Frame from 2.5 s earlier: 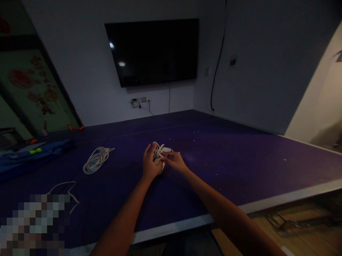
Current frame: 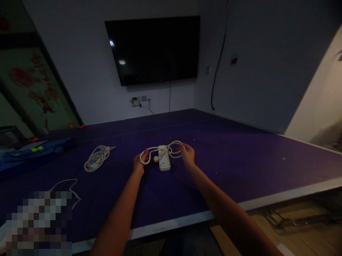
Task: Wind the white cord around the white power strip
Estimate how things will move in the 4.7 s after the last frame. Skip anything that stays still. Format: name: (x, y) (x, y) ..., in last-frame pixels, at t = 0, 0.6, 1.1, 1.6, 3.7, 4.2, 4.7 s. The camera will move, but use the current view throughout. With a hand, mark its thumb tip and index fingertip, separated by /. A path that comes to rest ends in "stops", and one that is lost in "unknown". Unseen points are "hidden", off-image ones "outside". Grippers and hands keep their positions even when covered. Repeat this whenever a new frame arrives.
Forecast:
white power strip with cord: (164, 159) (164, 158) (163, 154) (156, 155) (154, 148) (160, 150) (131, 147)
left hand: (148, 149)/(148, 152) (151, 151)/(150, 154) (176, 169)/(171, 158) (160, 162)/(155, 160) (154, 153)/(149, 150) (159, 154)/(155, 150) (132, 151)/(127, 152)
right hand: (181, 143)/(179, 144) (193, 148)/(194, 145) (196, 141)/(193, 142) (190, 143)/(191, 142) unknown

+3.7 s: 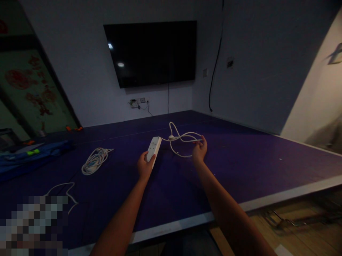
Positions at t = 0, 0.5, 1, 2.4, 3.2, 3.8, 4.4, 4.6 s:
white power strip with cord: (153, 150) (159, 152) (130, 149) (155, 149) (158, 152) (157, 148) (153, 151) (159, 155)
left hand: (153, 155)/(148, 152) (158, 156)/(154, 152) (131, 153)/(126, 155) (152, 152)/(154, 149) (154, 153)/(162, 155) (158, 158)/(151, 147) (148, 160)/(149, 148) (152, 162)/(156, 151)

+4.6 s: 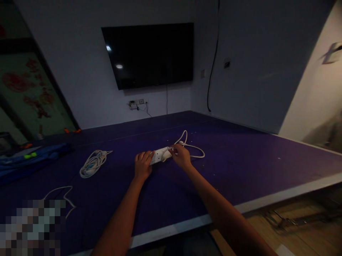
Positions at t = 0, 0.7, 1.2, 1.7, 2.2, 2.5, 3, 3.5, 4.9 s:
white power strip with cord: (158, 156) (167, 153) (155, 150) (148, 150) (155, 154) (164, 161) (163, 165) (162, 167) (129, 156)
left hand: (151, 164)/(155, 152) (166, 164)/(160, 150) (154, 160)/(147, 150) (147, 160)/(142, 150) (147, 163)/(152, 151) (155, 167)/(164, 156) (171, 175)/(162, 158) (173, 173)/(163, 161) (137, 152)/(121, 151)
right hand: (170, 149)/(169, 149) (177, 146)/(175, 148) (166, 157)/(163, 157) (168, 158)/(166, 158) (166, 155)/(166, 155) (169, 151)/(169, 151) (167, 152)/(166, 153) (167, 149)/(167, 152) (173, 152)/(172, 150)

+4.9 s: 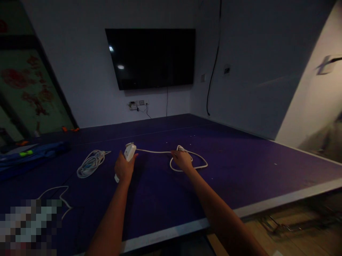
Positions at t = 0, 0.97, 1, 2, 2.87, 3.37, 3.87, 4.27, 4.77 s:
white power strip with cord: (127, 156) (145, 165) (145, 165) (130, 155) (146, 164) (160, 168) (158, 163) (151, 157) (149, 156)
left hand: (136, 153)/(119, 151) (160, 167)/(148, 160) (160, 167)/(149, 161) (135, 153)/(123, 151) (153, 162)/(148, 156) (169, 181)/(163, 159) (166, 169)/(158, 156) (156, 159)/(149, 154) (152, 156)/(141, 148)
right hand: (172, 154)/(171, 152) (172, 147)/(169, 149) (172, 147)/(169, 149) (166, 160)/(167, 162) (174, 145)/(172, 152) (178, 142)/(176, 149) (167, 150)/(168, 159) (159, 159)/(161, 167) (153, 163)/(160, 168)

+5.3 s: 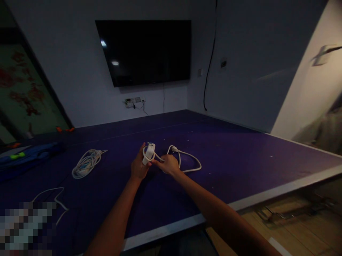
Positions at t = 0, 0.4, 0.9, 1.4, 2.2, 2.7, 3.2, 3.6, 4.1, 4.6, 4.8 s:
white power strip with cord: (148, 155) (148, 154) (149, 151) (142, 151) (149, 157) (148, 162) (142, 156) (143, 159) stops
left hand: (151, 163)/(143, 145) (155, 159)/(147, 149) (150, 155)/(147, 145) (147, 152)/(140, 146) (155, 163)/(147, 147) (155, 167)/(149, 150) (149, 158)/(140, 147) (151, 161)/(143, 148) stops
right hand: (151, 161)/(162, 167) (152, 160)/(161, 167) (151, 158)/(160, 165) (153, 161)/(154, 162) (155, 165)/(156, 164) (153, 168)/(155, 168) (170, 155)/(170, 151) (177, 158)/(174, 156) (185, 148)/(184, 146) (197, 146)/(197, 145) (172, 147)/(176, 152)

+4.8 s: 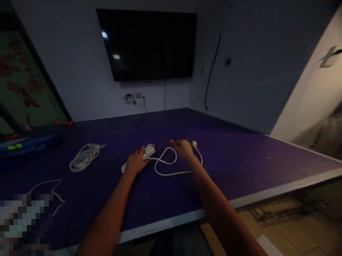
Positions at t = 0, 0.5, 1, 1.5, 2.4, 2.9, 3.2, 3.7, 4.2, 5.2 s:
white power strip with cord: (143, 156) (140, 157) (153, 164) (157, 163) (151, 152) (142, 148) (142, 148) (152, 149) (151, 156) (147, 153)
left hand: (151, 159)/(143, 146) (149, 157)/(141, 147) (162, 171)/(158, 158) (165, 176)/(160, 156) (157, 157)/(146, 143) (148, 151)/(138, 142) (148, 150)/(138, 141) (154, 153)/(143, 140) (144, 146)/(151, 152) (147, 146)/(147, 152)
right hand: (171, 145)/(174, 149) (159, 153)/(161, 155) (161, 148)/(161, 150) (163, 151)/(162, 152) (157, 149)/(156, 152) (156, 155)/(152, 153) (149, 156)/(150, 161) (150, 149)/(156, 159) (155, 148)/(158, 155) (154, 146)/(155, 156)

